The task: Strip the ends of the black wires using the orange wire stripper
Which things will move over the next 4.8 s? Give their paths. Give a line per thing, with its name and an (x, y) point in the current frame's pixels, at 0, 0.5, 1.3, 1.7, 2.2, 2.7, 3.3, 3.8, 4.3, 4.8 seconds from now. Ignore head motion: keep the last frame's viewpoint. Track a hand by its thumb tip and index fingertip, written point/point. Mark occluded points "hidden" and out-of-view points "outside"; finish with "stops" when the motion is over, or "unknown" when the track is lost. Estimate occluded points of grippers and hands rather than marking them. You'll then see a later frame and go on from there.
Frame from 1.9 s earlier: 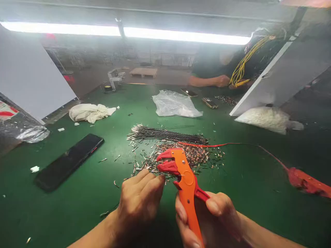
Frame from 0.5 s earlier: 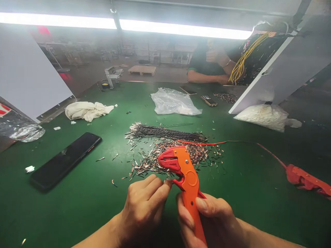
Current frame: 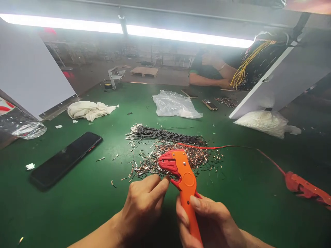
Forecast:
orange wire stripper: (188, 183) (186, 173) (194, 161) (190, 180) (208, 164) (199, 166) (197, 178) (192, 185) (194, 170) (197, 162)
thin black wire: hidden hidden (172, 173) (159, 168) (142, 162) (153, 165) (145, 160) (152, 167) (124, 166) (122, 163)
left hand: (162, 183)/(170, 186) (161, 179)/(167, 179) (170, 176)/(176, 172) (144, 155)/(146, 155) (155, 174)/(163, 170) (164, 186)/(174, 178) (165, 192)/(167, 178) (163, 170)/(162, 180) (154, 166)/(156, 166) (191, 237)/(191, 247)
right hand: (190, 194)/(184, 222) (190, 176)/(184, 203) (192, 178)/(179, 174) (201, 218)/(184, 208) (197, 190)/(186, 175) (197, 203)/(183, 187) (200, 206)/(176, 191) (196, 219)/(170, 200) (204, 218)/(183, 194) (205, 206)/(186, 177)

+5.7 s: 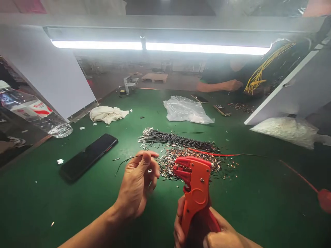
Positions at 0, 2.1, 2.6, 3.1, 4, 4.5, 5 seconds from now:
orange wire stripper: (198, 197) hidden hidden (198, 196) (200, 190) (201, 189) (198, 193)
thin black wire: (136, 156) (134, 161) (135, 160) (135, 158) (137, 171) (142, 171) (148, 168)
left hand: (152, 152)/(156, 157) (160, 157)/(159, 168) (161, 156)/(160, 167) (159, 156)/(157, 168) (167, 165)/(168, 170) (165, 166)/(166, 173) (165, 167)/(171, 169)

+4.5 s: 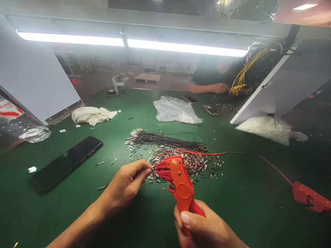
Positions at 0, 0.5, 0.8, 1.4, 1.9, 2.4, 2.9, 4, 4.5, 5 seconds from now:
orange wire stripper: (184, 192) (181, 196) (181, 196) (181, 195) (185, 194) (184, 195) (180, 187) (188, 183) (183, 185) (206, 158)
thin black wire: (124, 177) (129, 174) (126, 172) (127, 169) (128, 171) (129, 170) (129, 173) (149, 197) (147, 195) (144, 187)
left hand: (149, 170)/(150, 177) (148, 171)/(153, 173) (143, 168)/(149, 169) (143, 168)/(150, 168) (142, 169)/(151, 171) (144, 168)/(151, 169) (148, 170)/(151, 172) (168, 202)/(172, 205) (164, 199)/(174, 208) (157, 195)/(163, 196)
right hand: (179, 214)/(184, 231) (186, 228)/(172, 231) (185, 228)/(170, 225) (183, 228)/(171, 226) (183, 223)/(176, 232) (181, 223)/(181, 233) (181, 207)/(174, 212) (187, 199)/(184, 192) (186, 191)/(181, 180) (205, 170)/(203, 162)

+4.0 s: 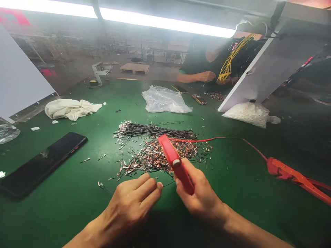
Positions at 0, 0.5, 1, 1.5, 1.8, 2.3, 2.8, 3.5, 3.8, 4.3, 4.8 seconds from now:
orange wire stripper: (179, 169) (174, 172) (196, 144) (201, 139) (186, 154) (178, 167) (178, 161) (180, 162) (176, 173) (176, 180) (178, 177)
thin black wire: (140, 187) (138, 186) (134, 179) (127, 175) (124, 175) (135, 188) (136, 185) (138, 180) (139, 177) (134, 181) (135, 182)
left hand: (160, 189)/(164, 192) (155, 187)/(166, 194) (148, 184)/(155, 185) (140, 173)/(147, 169) (139, 171)/(146, 168) (149, 196)/(157, 194) (167, 214)/(173, 217) (145, 191)/(153, 188) (142, 178)/(146, 177) (149, 181)/(154, 184) (152, 184)/(157, 185)
right hand: (178, 184)/(175, 178) (178, 177)/(172, 167) (195, 156)/(193, 148) (190, 152)/(187, 146) (189, 183)/(173, 172) (191, 208)/(169, 189) (189, 200)/(166, 179) (195, 200)/(170, 185) (198, 219)/(165, 207) (191, 203)/(170, 224) (186, 195)/(178, 223)

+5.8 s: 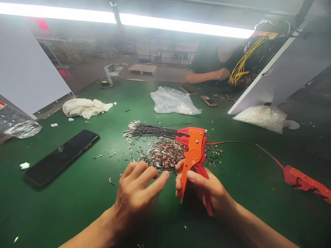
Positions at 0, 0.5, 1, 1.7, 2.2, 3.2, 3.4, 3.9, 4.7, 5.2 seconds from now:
orange wire stripper: (194, 156) (197, 167) (198, 190) (186, 175) (197, 170) (189, 192) (188, 193) (192, 189) (190, 185) (190, 188)
thin black wire: (147, 167) (152, 173) (130, 160) (112, 160) (142, 168) (124, 157) (125, 157) (119, 159) (120, 159) (124, 160)
left hand: (159, 177)/(167, 176) (165, 184)/(168, 183) (148, 157)/(154, 171) (136, 147)/(146, 161) (158, 164)/(165, 177) (143, 153)/(145, 159) (144, 153)/(147, 161) (146, 156)/(148, 161) (150, 155)/(145, 178) (150, 157)/(145, 170)
right hand: (189, 172)/(180, 170) (196, 195)/(177, 190) (219, 242)/(195, 242) (200, 217)/(183, 199) (198, 215)/(182, 193) (181, 243)/(180, 235) (182, 244)/(181, 235) (191, 224)/(187, 219) (189, 205)/(185, 212) (189, 209)/(179, 217)

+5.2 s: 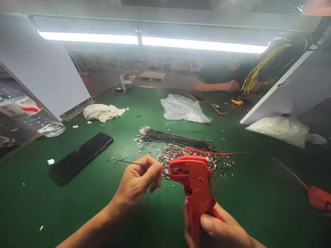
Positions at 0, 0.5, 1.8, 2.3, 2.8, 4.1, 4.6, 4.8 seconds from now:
orange wire stripper: (201, 198) (202, 199) (205, 198) (187, 204) (172, 218) (183, 215) stops
thin black wire: (139, 164) (137, 166) (125, 163) (116, 166) (138, 174) (144, 222) (150, 212) (135, 216)
left hand: (163, 163)/(157, 175) (165, 170)/(160, 180) (162, 163)/(157, 173) (155, 157)/(152, 164) (172, 174)/(167, 181) (179, 197)/(174, 213) (179, 190)/(173, 205) (174, 187)/(169, 204)
right hand: (201, 219)/(189, 226) (202, 224)/(192, 232) (217, 228)/(189, 225) (191, 216)/(191, 204) (174, 232)/(179, 202) (194, 192)/(197, 198) (199, 186)/(204, 197) (211, 174)/(213, 185)

